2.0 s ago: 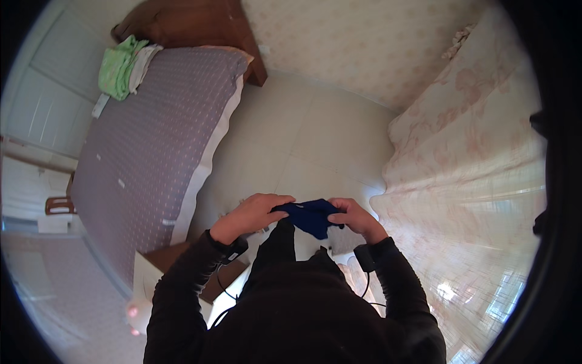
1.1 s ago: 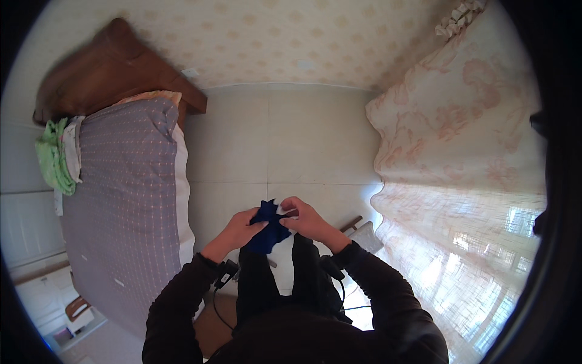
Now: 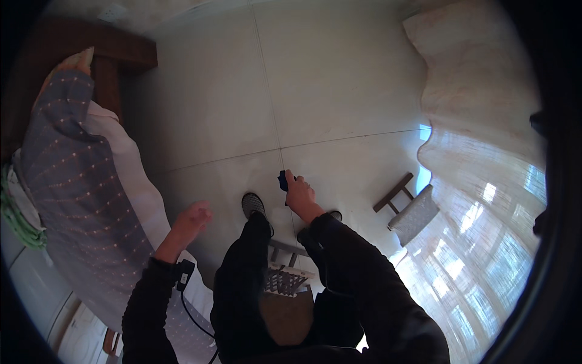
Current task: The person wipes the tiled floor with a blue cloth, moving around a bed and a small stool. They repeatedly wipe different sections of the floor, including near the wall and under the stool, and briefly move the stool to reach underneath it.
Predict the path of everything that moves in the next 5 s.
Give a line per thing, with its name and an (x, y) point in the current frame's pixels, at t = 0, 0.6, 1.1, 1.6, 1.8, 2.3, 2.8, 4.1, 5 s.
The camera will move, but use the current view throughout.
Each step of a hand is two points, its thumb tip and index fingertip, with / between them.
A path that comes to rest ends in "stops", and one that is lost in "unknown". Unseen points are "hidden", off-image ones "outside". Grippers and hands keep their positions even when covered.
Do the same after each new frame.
blue cloth: (284, 180) (238, 169) (335, 159) (264, 218) (253, 212) (194, 189) (204, 197) (205, 130) (262, 115)
left hand: (207, 211)/(208, 206) (217, 191)/(217, 187) (213, 193)/(215, 183) (267, 223)/(274, 198) (247, 219)/(253, 199) (197, 191)/(189, 189) (211, 197)/(193, 196) (204, 130)/(190, 123) (254, 123)/(249, 106)
right hand: (289, 192)/(288, 171) (239, 184)/(229, 177) (339, 158)/(339, 152) (265, 228)/(257, 208) (279, 253)/(278, 232) (371, 287)/(376, 276) (339, 272)/(338, 262) (364, 248)/(363, 238) (369, 256)/(372, 244)

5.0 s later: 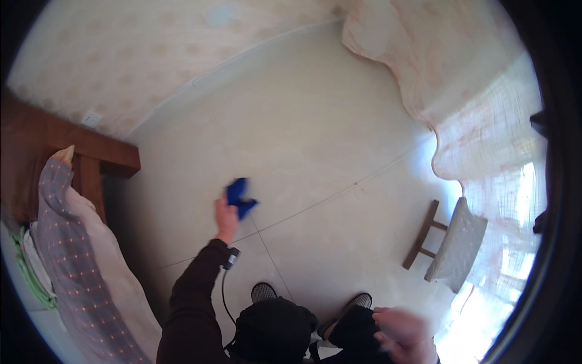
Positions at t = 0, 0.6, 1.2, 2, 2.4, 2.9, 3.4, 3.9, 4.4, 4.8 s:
blue cloth: (240, 197) (352, 182) (279, 241) (161, 280) (63, 315) (116, 173) (140, 159) (148, 129) (153, 121) (163, 114)
left hand: (234, 208)/(225, 191) (339, 198)/(343, 182) (281, 243)/(282, 232) (162, 288)/(148, 254) (57, 323)/(38, 284) (114, 174)/(102, 154) (142, 158)/(135, 148) (150, 132)/(144, 126) (151, 123)/(151, 121) (160, 118)/(160, 115)
right hand: (381, 333)/(381, 314) (379, 336)/(379, 315) (382, 349)/(379, 333) outside outside (350, 274)/(352, 257) (284, 201)/(286, 191) (274, 196)/(271, 174) (275, 205)/(269, 175) (274, 208)/(270, 176)

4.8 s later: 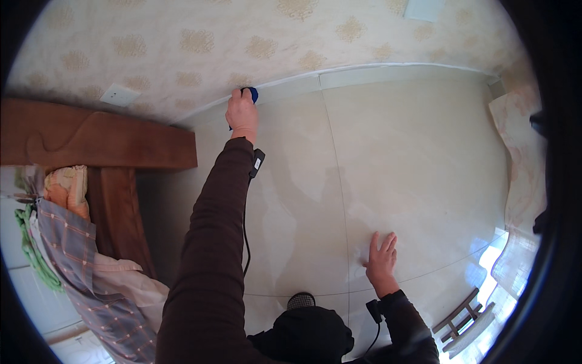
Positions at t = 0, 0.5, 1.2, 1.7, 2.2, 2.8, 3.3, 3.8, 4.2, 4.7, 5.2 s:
blue cloth: (250, 96) (262, 92) (249, 98) (268, 92) (299, 86) (198, 129) (318, 90) (232, 115) (383, 82) (239, 106) (243, 116)
left hand: (245, 101)/(246, 95) (254, 99)/(255, 92) (242, 104)/(244, 93) (261, 99)/(261, 88) (290, 93)/(286, 85) (194, 125)/(186, 127) (309, 99)/(305, 87) (231, 112)/(224, 115) (374, 87)/(370, 74) (240, 106)/(226, 103) (240, 119)/(227, 109)
right hand: (367, 264)/(379, 233) (367, 262)/(379, 233) (367, 262)/(378, 233) (368, 262)/(379, 233) (367, 261)/(378, 232) (369, 264)/(380, 233) (369, 264)/(381, 232) (368, 262)/(378, 232) (377, 254)/(378, 233) (374, 255)/(377, 232) (369, 262)/(380, 231)

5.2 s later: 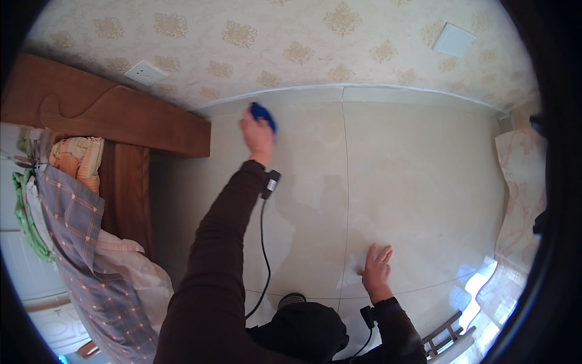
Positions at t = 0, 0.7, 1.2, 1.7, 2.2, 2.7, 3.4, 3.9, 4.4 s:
blue cloth: (264, 116) (226, 102) (201, 106) (257, 105) (394, 98) (269, 140) (307, 234) (279, 292) outside
left hand: (260, 119)/(249, 107) (228, 112)/(224, 99) (199, 109)/(199, 110) (256, 104)/(251, 102) (387, 108)/(393, 97) (266, 140)/(267, 132) (306, 229)/(301, 216) (272, 293)/(265, 273) unknown

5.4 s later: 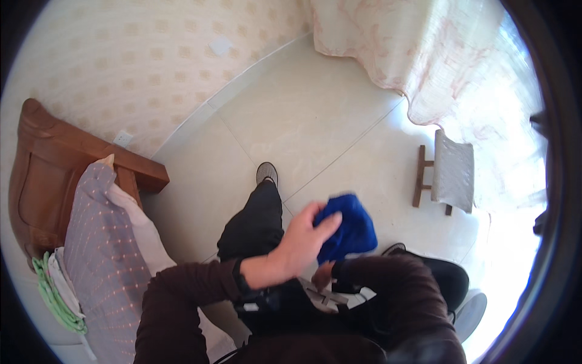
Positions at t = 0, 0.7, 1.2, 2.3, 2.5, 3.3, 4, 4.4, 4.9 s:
blue cloth: (346, 227) (339, 160) (321, 91) (309, 73) (296, 69) (286, 68) (361, 54) (338, 48) (319, 38)
small folding stool with woven lattice seat: (335, 297) (328, 286) (318, 223) (291, 202) stops
left hand: (338, 212)/(337, 209) (328, 147)/(330, 156) (314, 78)/(315, 86) (291, 60)/(308, 69) (282, 60)/(295, 68) (259, 113)/(249, 117) (290, 111)/(264, 99) (285, 111)/(256, 99) (277, 120)/(250, 110)
right hand: (321, 292)/(320, 286) (306, 276)/(303, 281) (311, 223)/(308, 224) (297, 66)/(312, 65) (292, 68)/(300, 63) (290, 64)/(285, 64) (361, 50)/(364, 51) (340, 46)/(341, 45) (322, 40)/(321, 34)

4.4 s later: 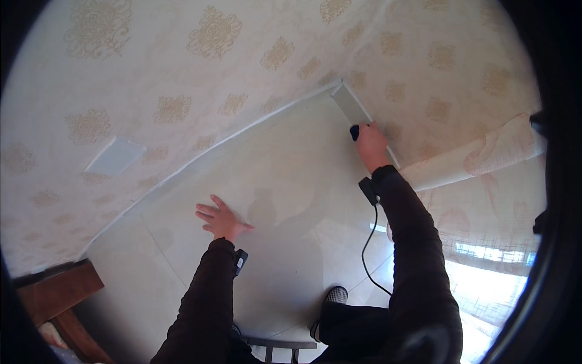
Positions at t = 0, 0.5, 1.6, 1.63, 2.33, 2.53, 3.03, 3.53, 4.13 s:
blue cloth: (356, 133) (328, 98) (329, 112) (330, 108) (326, 112) (327, 99) (321, 108) (319, 108) (299, 122)
left hand: (252, 228)/(207, 197) (240, 242)/(198, 212) stops
right hand: (362, 132)/(363, 129) (333, 104)/(334, 91) (338, 110)/(332, 96) (340, 111)/(334, 98) (335, 108)/(331, 102) (332, 101)/(333, 91) (321, 107)/(330, 104) (317, 105)/(329, 98) (301, 129)/(311, 111)

